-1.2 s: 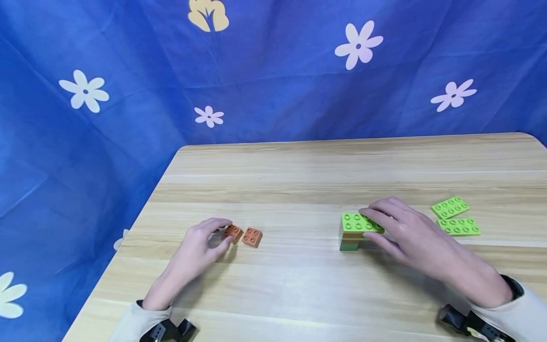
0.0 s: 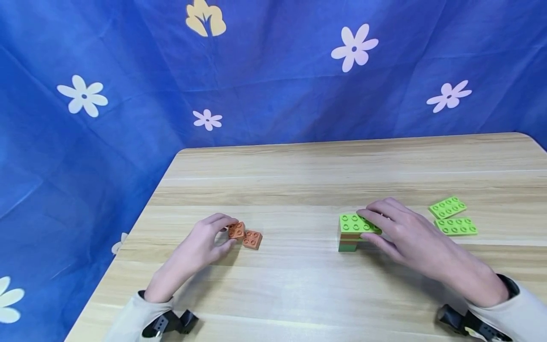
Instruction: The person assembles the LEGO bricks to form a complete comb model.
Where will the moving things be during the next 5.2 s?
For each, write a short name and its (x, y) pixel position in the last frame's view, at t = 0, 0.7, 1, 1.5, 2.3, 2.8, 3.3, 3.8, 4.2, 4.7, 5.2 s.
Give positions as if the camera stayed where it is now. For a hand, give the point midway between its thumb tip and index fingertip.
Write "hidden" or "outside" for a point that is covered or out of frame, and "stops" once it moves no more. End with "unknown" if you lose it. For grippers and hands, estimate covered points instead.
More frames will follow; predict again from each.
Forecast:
brown 2x2 brick: (237, 231) (249, 224) (266, 219) (294, 214) (334, 219) (348, 220) (350, 222) stops
left hand: (222, 232) (234, 226) (251, 220) (278, 217) (318, 223) (333, 224) stops

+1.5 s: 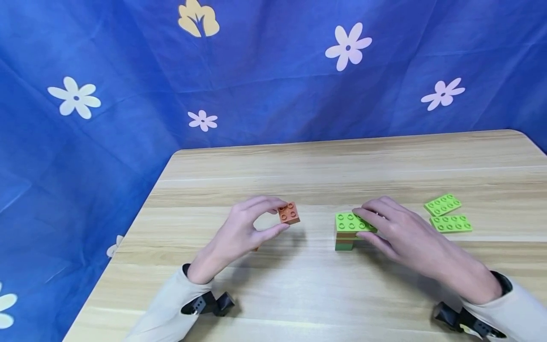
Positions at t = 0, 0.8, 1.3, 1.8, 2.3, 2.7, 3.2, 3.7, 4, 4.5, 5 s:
brown 2x2 brick: (289, 214) (328, 218) (343, 219) (345, 220) stops
left hand: (273, 217) (314, 222) (328, 223) stops

